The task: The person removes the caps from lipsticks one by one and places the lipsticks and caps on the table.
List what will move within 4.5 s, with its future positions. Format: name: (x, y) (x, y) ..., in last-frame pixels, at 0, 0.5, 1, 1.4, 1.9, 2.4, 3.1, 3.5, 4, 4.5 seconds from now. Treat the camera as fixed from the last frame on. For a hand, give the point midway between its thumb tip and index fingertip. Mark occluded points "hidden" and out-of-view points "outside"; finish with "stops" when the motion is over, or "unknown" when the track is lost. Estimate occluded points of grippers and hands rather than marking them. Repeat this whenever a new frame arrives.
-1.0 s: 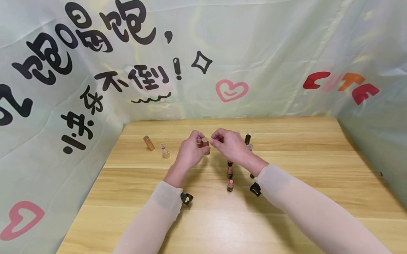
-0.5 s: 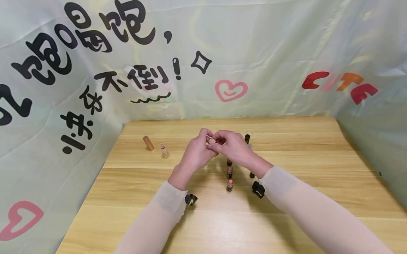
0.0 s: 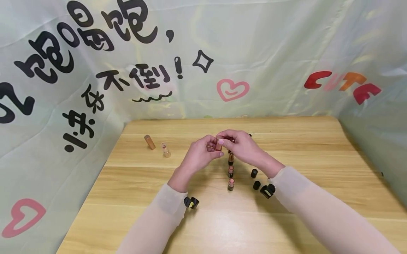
rose-gold lipstick: (218, 148) (218, 149) (210, 146) (205, 145) (206, 145) (198, 136) (197, 137) (197, 138) (197, 141) (196, 142)
rose-gold lipstick cap: (219, 143) (219, 140) (212, 137) (207, 135) (208, 134) (212, 128) (211, 137) (212, 143) (212, 146) (211, 146)
left hand: (225, 149) (225, 150) (219, 147) (213, 144) (213, 143) (205, 136) (203, 137) (203, 140) (203, 143) (202, 144)
right hand: (221, 140) (221, 143) (213, 143) (207, 141) (207, 137) (214, 133) (215, 138) (217, 141) (216, 146) (216, 146)

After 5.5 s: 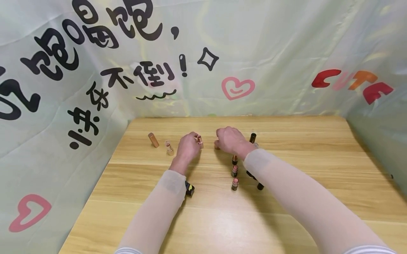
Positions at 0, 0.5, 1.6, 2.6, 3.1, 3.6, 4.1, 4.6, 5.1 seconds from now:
gold lipstick with red tip: (170, 150) hidden (165, 146) (179, 141) (206, 145) (212, 152) (213, 155) stops
clear lipstick cap: (169, 145) (169, 145) (163, 143) (181, 138) (209, 144) (216, 148) stops
left hand: (204, 141) (198, 138) (173, 144) (188, 143) (213, 147) (221, 156) (222, 160) (222, 159) (220, 156)
right hand: (220, 142) (218, 136) (193, 149) (197, 142) (211, 145) (216, 151) (216, 153) (215, 151) (215, 148)

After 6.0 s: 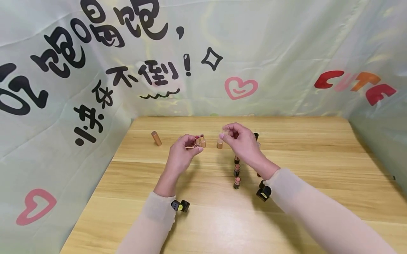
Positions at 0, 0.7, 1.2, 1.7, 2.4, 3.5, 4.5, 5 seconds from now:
gold lipstick with red tip: (196, 143) (196, 145) (199, 147) (200, 150) (199, 152) stops
clear lipstick cap: (224, 133) (219, 142) (220, 146) (221, 154) (221, 156) stops
left hand: (204, 145) (202, 148) (205, 150) (207, 154) (205, 155) (191, 150) (158, 136) (159, 139)
right hand: (225, 132) (220, 140) (222, 148) (223, 154) (224, 155) (221, 150) (207, 143) (207, 144)

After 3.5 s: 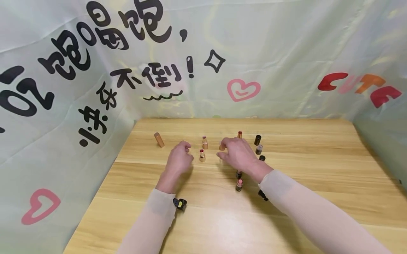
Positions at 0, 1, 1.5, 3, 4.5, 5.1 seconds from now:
pink-gold lipstick: (161, 145) (161, 143) (158, 143) (216, 148) (221, 157) (208, 155)
tan lipstick cap: (158, 138) (158, 138) (156, 139) (220, 140) (224, 147) (224, 145)
left hand: (194, 152) (161, 138) (162, 140) (223, 150) (229, 161) (214, 159)
right hand: (223, 151) (209, 144) (209, 146) (220, 141) (223, 153) (227, 148)

